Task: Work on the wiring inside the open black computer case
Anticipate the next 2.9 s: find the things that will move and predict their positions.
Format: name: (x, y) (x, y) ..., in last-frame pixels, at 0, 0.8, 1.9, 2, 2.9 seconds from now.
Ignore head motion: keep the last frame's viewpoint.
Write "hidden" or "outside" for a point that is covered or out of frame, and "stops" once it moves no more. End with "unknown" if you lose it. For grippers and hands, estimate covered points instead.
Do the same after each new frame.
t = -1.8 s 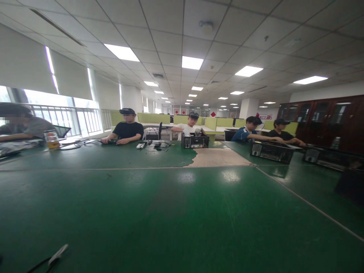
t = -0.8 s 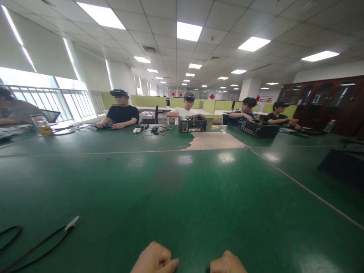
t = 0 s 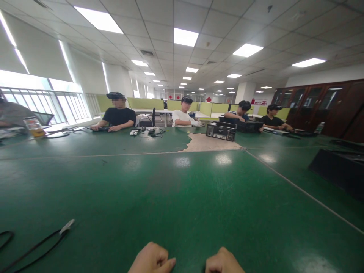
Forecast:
open black computer case with red card and wiring: (341, 174) (341, 174) (301, 202) (300, 203) (215, 213)

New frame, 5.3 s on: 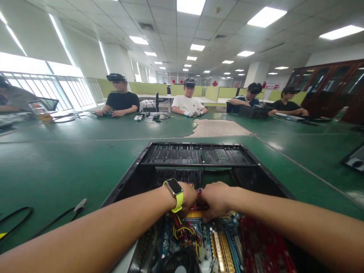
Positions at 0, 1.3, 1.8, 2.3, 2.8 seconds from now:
open black computer case with red card and wiring: (202, 212) hidden hidden (176, 204) (183, 207)
black computer case with metal rear panel: (355, 161) hidden (248, 130) (223, 117) (223, 117)

